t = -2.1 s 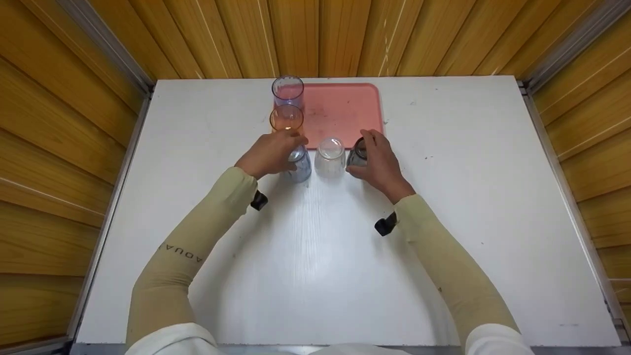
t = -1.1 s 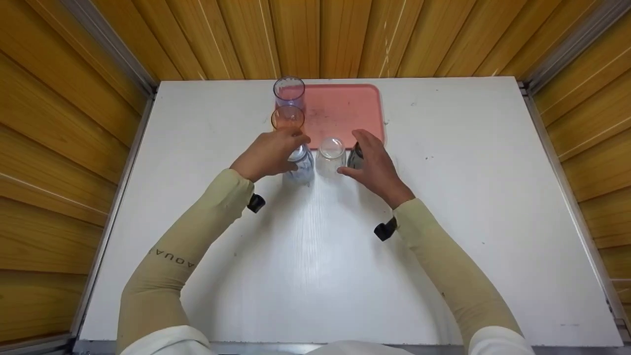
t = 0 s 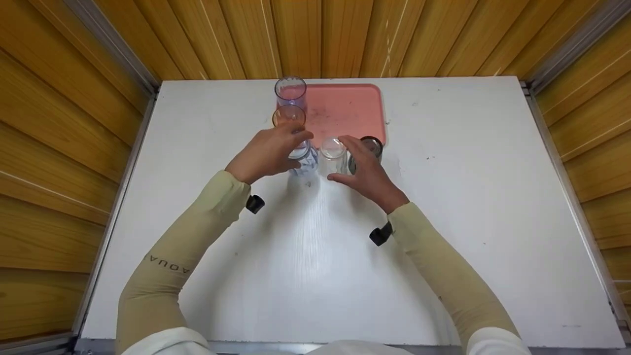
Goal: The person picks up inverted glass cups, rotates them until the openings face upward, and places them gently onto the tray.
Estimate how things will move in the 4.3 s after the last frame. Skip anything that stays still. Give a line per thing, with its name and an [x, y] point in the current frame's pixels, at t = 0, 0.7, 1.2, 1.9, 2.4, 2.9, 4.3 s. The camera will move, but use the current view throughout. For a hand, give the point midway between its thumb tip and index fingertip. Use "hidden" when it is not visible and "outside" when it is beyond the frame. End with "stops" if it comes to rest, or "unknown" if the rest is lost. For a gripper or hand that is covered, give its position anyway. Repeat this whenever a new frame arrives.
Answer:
blue-tinted glass cup: [304, 160] [306, 158] [312, 159] [321, 158] [325, 158] stops
left hand: [311, 158] [313, 155] [318, 154] [325, 153] [327, 154] [329, 159] [329, 162]

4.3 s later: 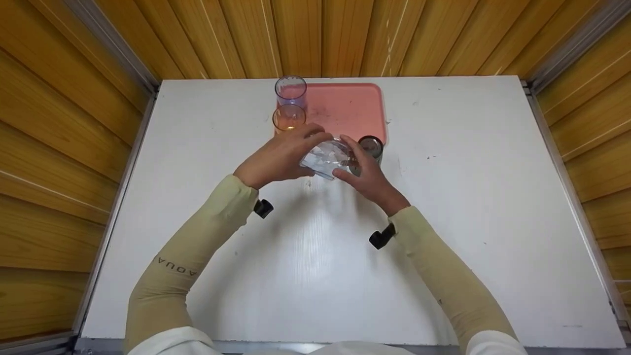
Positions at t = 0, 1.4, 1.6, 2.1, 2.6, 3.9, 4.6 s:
blue-tinted glass cup: [326, 158] [327, 159] [327, 158] [326, 156] [326, 155] [327, 150] [329, 144]
left hand: [329, 162] [338, 166] [340, 167] [338, 164] [338, 163] [340, 154] [342, 147]

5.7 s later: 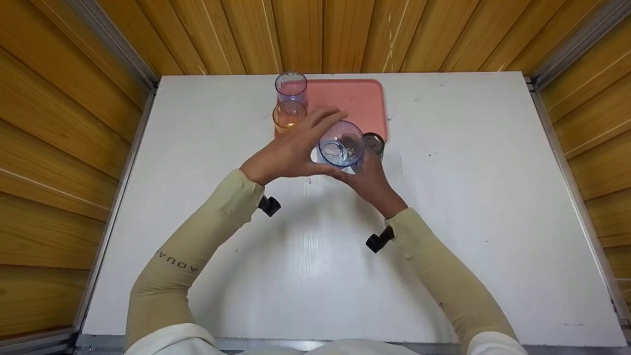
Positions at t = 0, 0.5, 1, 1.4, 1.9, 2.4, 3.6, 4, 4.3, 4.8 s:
blue-tinted glass cup: [340, 147] [337, 149] [337, 150] [337, 150] [336, 149] [331, 140] [329, 127] [329, 123] [329, 120] [329, 115]
left hand: [349, 149] [351, 155] [353, 165] [351, 166] [350, 162] [343, 153] [343, 138] [343, 134] [344, 130] [344, 126]
right hand: [340, 154] [343, 155] [343, 156] [342, 157] [343, 155] [358, 149] [368, 146] stops

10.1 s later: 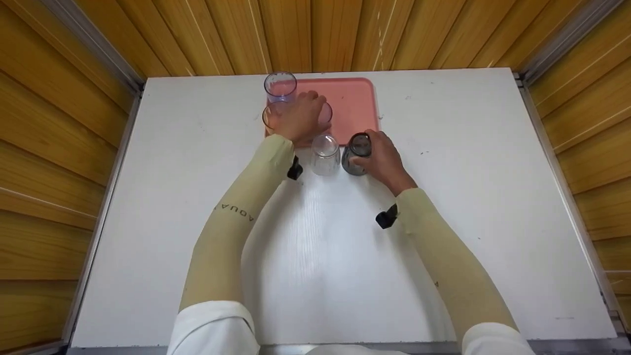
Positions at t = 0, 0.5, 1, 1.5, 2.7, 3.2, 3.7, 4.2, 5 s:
left hand: [334, 118] [338, 126] [345, 144] [342, 153] [340, 154] [336, 153] [333, 149] [334, 146] [334, 144]
right hand: [363, 149] [362, 150] [363, 150] [363, 150] [363, 148] [358, 147] [349, 149] [339, 152] [333, 156]

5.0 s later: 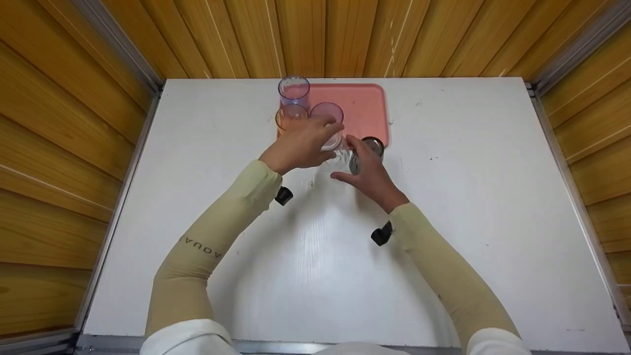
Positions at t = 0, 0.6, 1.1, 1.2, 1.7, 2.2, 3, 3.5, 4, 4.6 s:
left hand: [344, 146] [343, 145] [343, 147] [344, 149] [343, 158] [341, 154] [341, 155] [345, 160] stops

